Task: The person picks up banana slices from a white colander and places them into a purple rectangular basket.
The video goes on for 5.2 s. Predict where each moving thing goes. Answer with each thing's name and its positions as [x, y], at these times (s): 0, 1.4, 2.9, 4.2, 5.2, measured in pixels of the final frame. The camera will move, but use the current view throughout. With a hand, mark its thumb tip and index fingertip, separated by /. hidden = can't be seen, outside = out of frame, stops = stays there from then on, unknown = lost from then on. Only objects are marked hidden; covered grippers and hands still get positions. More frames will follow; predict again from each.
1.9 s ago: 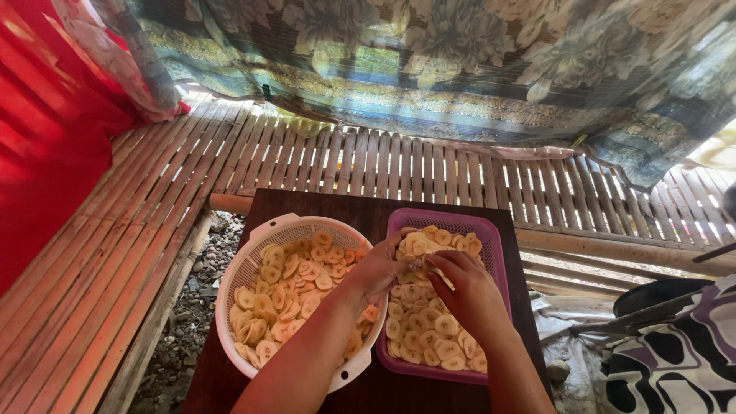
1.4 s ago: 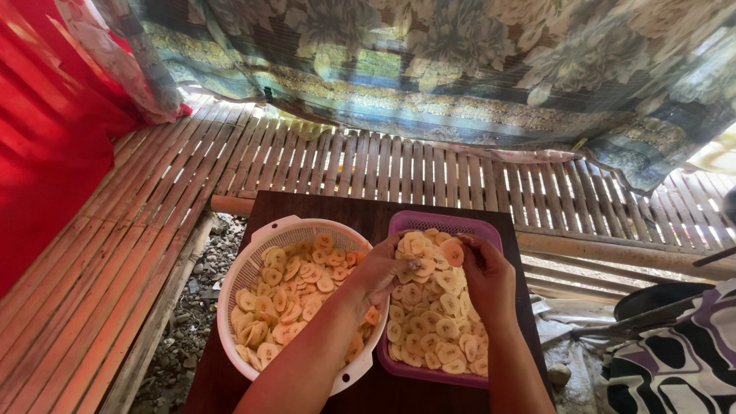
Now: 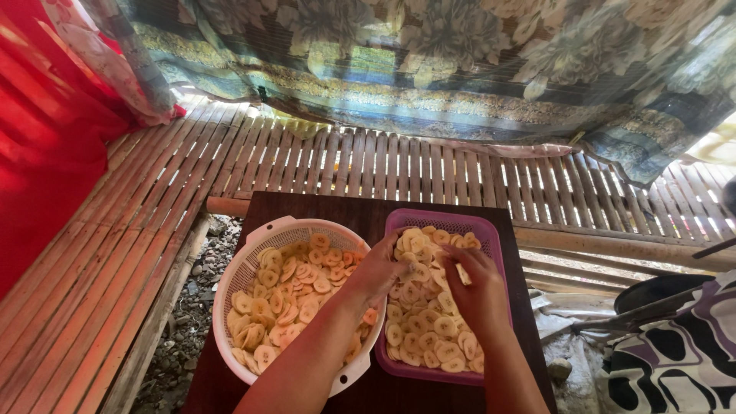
left hand: [414, 268]/[419, 235] [405, 260]/[411, 230] [421, 265]/[424, 233] [412, 247]/[421, 231] [418, 261]/[415, 234]
right hand: [444, 262]/[445, 245] [427, 276]/[438, 263] [423, 281]/[423, 264] [430, 267]/[432, 258] [443, 268]/[445, 259]

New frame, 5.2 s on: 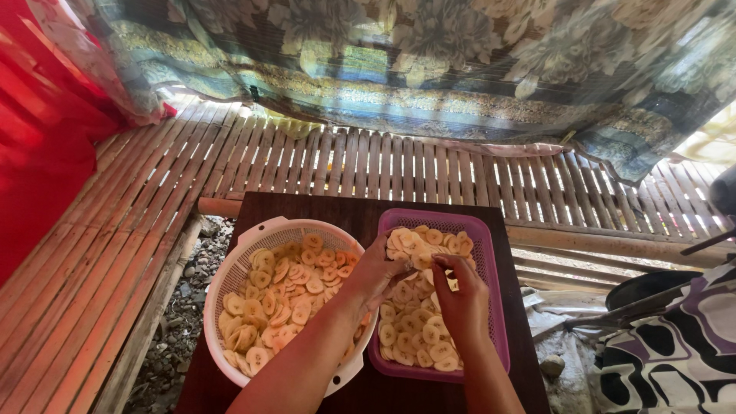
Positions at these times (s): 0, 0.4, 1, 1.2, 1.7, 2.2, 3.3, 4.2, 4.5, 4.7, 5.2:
handful of banana slices: [407, 247] [411, 246] [415, 250] [410, 245] [415, 257] [411, 256] [405, 250] [406, 248] [402, 246] [412, 254] [417, 261]
left hand: [409, 261]/[406, 234] [419, 265]/[414, 232] [423, 272]/[421, 237] [404, 246]/[410, 231] [413, 258]/[423, 249] [413, 260]/[419, 248] [399, 246]/[407, 243] [410, 253]/[409, 240] [406, 251]/[405, 237] [420, 266]/[414, 246] [426, 276]/[420, 252]
right hand: [434, 268]/[436, 258] [446, 271]/[451, 257] [424, 282]/[423, 264] [448, 285]/[444, 271] [421, 267]/[425, 243] [426, 264]/[434, 251] [423, 269]/[421, 263] [429, 269]/[432, 261] [438, 269]/[436, 265] [443, 260]/[444, 255] [439, 266]/[443, 256]

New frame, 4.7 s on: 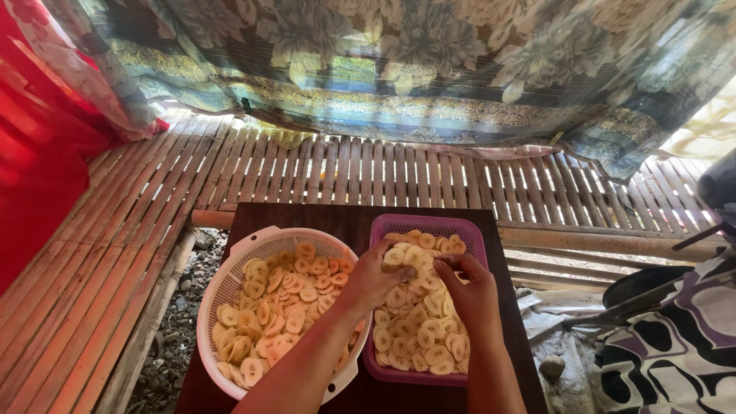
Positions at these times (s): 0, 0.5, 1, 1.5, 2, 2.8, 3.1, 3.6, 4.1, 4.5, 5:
left hand: [414, 270]/[408, 251] [420, 280]/[415, 256] [423, 284]/[420, 257] [418, 287]/[420, 254] [418, 290]/[416, 252] [399, 253]/[412, 253] [399, 256]/[411, 256] [392, 254]/[408, 244] [385, 250]/[401, 238] [397, 259]/[411, 245] [394, 253]/[411, 242]
right hand: [437, 264]/[438, 258] [434, 270]/[437, 260] [431, 277]/[438, 260] [425, 283]/[426, 263] [429, 286]/[431, 276] [436, 276]/[437, 268] [427, 276]/[429, 269] [402, 285]/[409, 263] [413, 298]/[409, 289] [406, 286]/[415, 279] [395, 298]/[403, 282]

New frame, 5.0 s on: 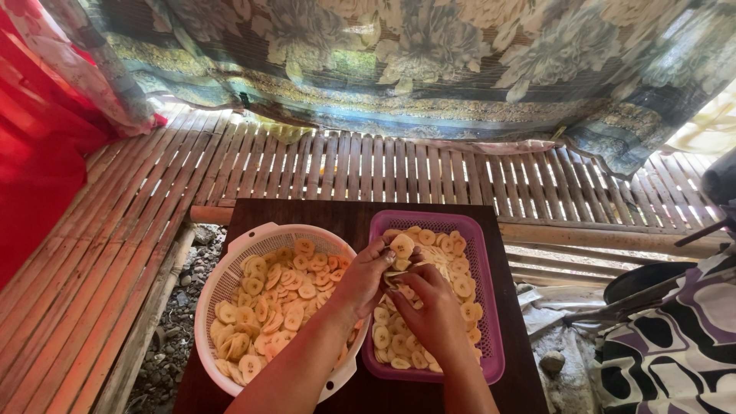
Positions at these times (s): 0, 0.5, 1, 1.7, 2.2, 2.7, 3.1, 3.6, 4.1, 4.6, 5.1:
handful of banana slices: [401, 251] [405, 250] [403, 253] [405, 263] [409, 260] [406, 261] [407, 268] [398, 262] [410, 269] [412, 274] [424, 271]
left hand: [391, 250]/[408, 239] [393, 249]/[411, 237] [394, 251]/[409, 240] [401, 258]/[412, 249] [405, 263]/[409, 251] [410, 266]/[414, 249] [418, 278]/[423, 259] [413, 273]/[410, 253] [409, 276]/[420, 249] [413, 276]/[420, 245] [416, 268]/[424, 265]
right hand: [392, 295]/[401, 279] [409, 274]/[418, 262] [405, 279]/[408, 264] [412, 275]/[413, 254] [428, 263]/[427, 255] [429, 268]/[425, 257] [441, 276]/[438, 270] [456, 266]/[456, 259] [418, 282]/[419, 264] [423, 276]/[428, 269] [434, 278]/[436, 273]

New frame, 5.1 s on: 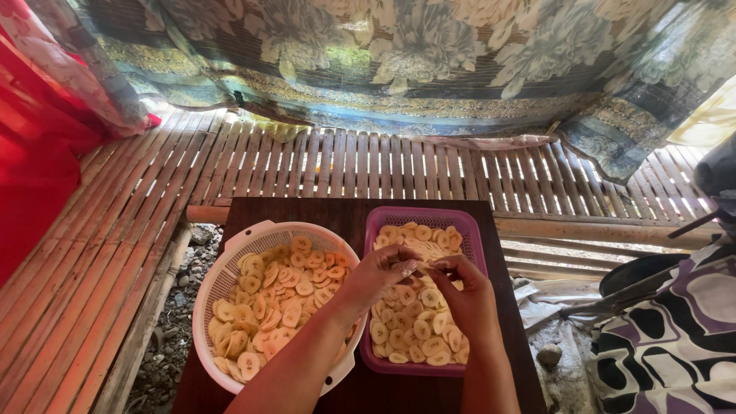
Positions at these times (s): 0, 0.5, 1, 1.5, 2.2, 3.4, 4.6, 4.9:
small clump of banana slices: hidden hidden hidden hidden [277, 273] [401, 267] [407, 258] [403, 256]
left hand: [413, 262]/[421, 259] [411, 262]/[420, 263] [373, 244]/[382, 231] [291, 300]/[301, 269] [277, 282]/[277, 260] [399, 267]/[402, 254] [393, 259]/[401, 234] [398, 256]/[400, 231]
right hand: [431, 272]/[433, 267] [454, 276]/[451, 273] [440, 274]/[437, 266] [432, 276]/[430, 267] [425, 280]/[422, 271] [429, 246]/[431, 242] [445, 239]/[437, 234] [414, 273]/[412, 251]

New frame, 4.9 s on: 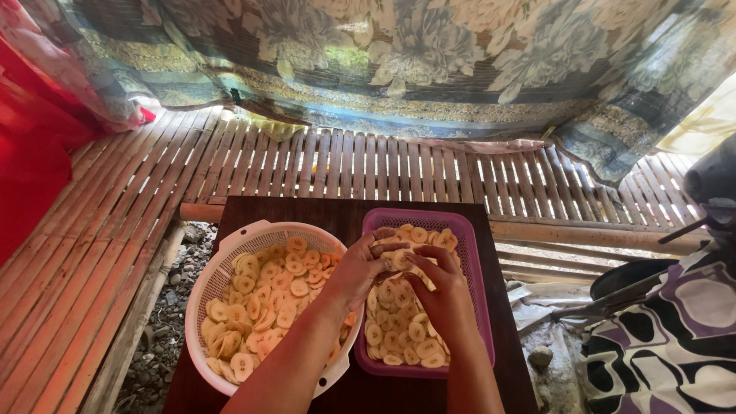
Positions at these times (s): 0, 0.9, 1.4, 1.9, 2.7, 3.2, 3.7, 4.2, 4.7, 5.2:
small clump of banana slices: [398, 260] [397, 254] [399, 261] [400, 255] [409, 258] [406, 255] [403, 255] [411, 272] hidden hidden
left hand: [394, 259]/[395, 235] [397, 260]/[398, 229] [392, 269]/[400, 232] [382, 253]/[395, 229] [397, 254]/[404, 250] [394, 248]/[398, 244] [393, 251]/[399, 245] [400, 269]/[403, 268] [409, 283]/[420, 278] [363, 266]/[368, 252]
right hand: [409, 277]/[408, 256] [403, 270]/[412, 256] [397, 271]/[404, 255] [399, 276]/[400, 266] [420, 262]/[421, 253] [423, 265]/[423, 250] [435, 262]/[428, 262] [421, 278]/[418, 271] [460, 268]/[452, 265] [462, 269]/[464, 267]

